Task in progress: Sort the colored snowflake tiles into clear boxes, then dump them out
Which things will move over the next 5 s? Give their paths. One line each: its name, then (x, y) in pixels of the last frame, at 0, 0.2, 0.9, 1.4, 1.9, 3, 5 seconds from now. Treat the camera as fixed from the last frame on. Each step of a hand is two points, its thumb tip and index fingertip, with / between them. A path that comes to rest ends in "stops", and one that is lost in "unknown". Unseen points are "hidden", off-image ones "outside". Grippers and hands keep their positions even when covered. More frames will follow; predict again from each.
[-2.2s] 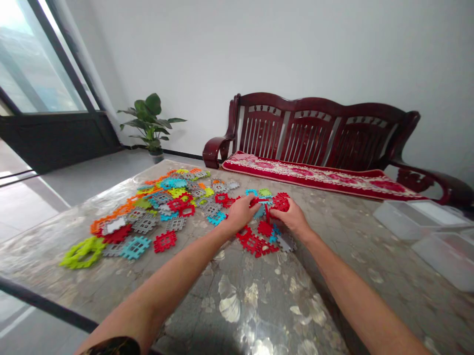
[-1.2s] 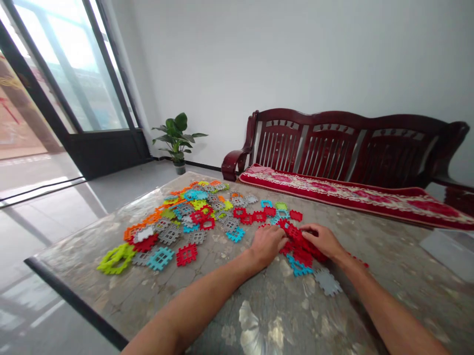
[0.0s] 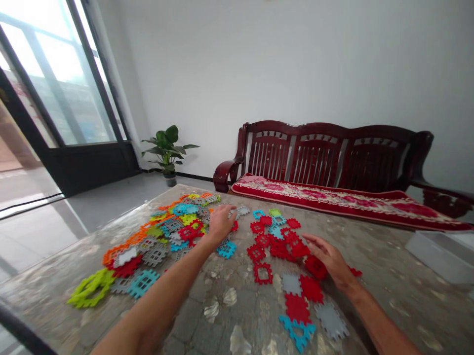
pile of colored snowflake tiles: (289, 258) (285, 254) (269, 254) (271, 257) (280, 258) (286, 264) (279, 279)
left hand: (235, 213)/(237, 208) (206, 208)/(199, 202) (246, 242)/(244, 229) (245, 284)/(250, 240) (267, 265)/(272, 233) (286, 226)/(284, 221) (251, 222)/(248, 216)
right hand: (308, 244)/(301, 237) (318, 244)/(313, 241) (307, 249)/(303, 245) (289, 274)/(286, 239) (296, 264)/(287, 235) (319, 246)/(323, 236) (317, 247)/(311, 242)

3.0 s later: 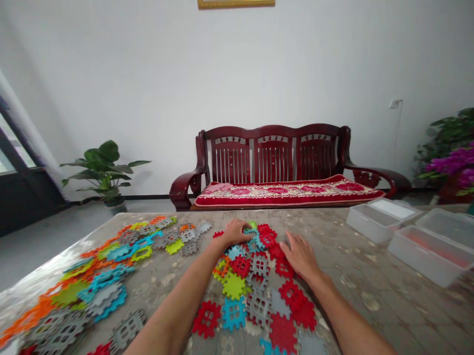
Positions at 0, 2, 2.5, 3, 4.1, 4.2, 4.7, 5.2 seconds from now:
pile of colored snowflake tiles: (256, 274) (248, 296) (250, 291) (255, 291) (257, 314) (258, 310) (256, 292) (250, 292)
left hand: (251, 232)/(249, 228) (213, 238)/(210, 233) (227, 234)/(226, 225) (255, 226)/(253, 226) outside/(247, 341) outside/(257, 339) (243, 349)/(249, 330) (241, 263)/(238, 260)
right hand: (283, 244)/(286, 233) (280, 247)/(274, 244) (275, 245)/(281, 232) (269, 248)/(266, 230) outside/(290, 311) outside/(287, 304) outside/(288, 314) (274, 279)/(272, 272)

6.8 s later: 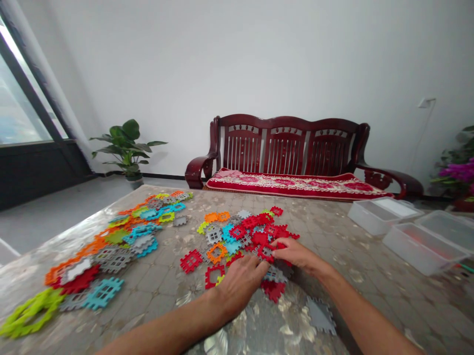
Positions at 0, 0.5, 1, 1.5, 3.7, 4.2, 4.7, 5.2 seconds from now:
pile of colored snowflake tiles: (250, 243) (254, 246) (244, 249) (249, 244) (244, 243) (245, 244) (241, 249) (235, 253)
left hand: (258, 275)/(266, 272) (250, 237)/(254, 217) (212, 332)/(221, 263) (247, 278)/(245, 276) (174, 193)/(167, 189) unknown
right hand: (271, 256)/(269, 253) (266, 223)/(262, 213) (277, 318)/(261, 267) (277, 266)/(265, 259) (298, 236)/(296, 231) (298, 237)/(296, 230) (298, 236)/(294, 228) (291, 230)/(291, 221)

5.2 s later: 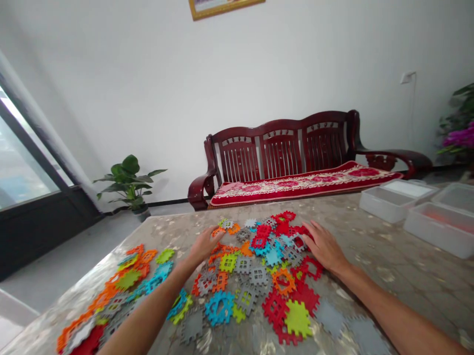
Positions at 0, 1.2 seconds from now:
pile of colored snowflake tiles: (252, 271) (266, 271)
left hand: (222, 233)/(220, 228) (258, 242)/(261, 225)

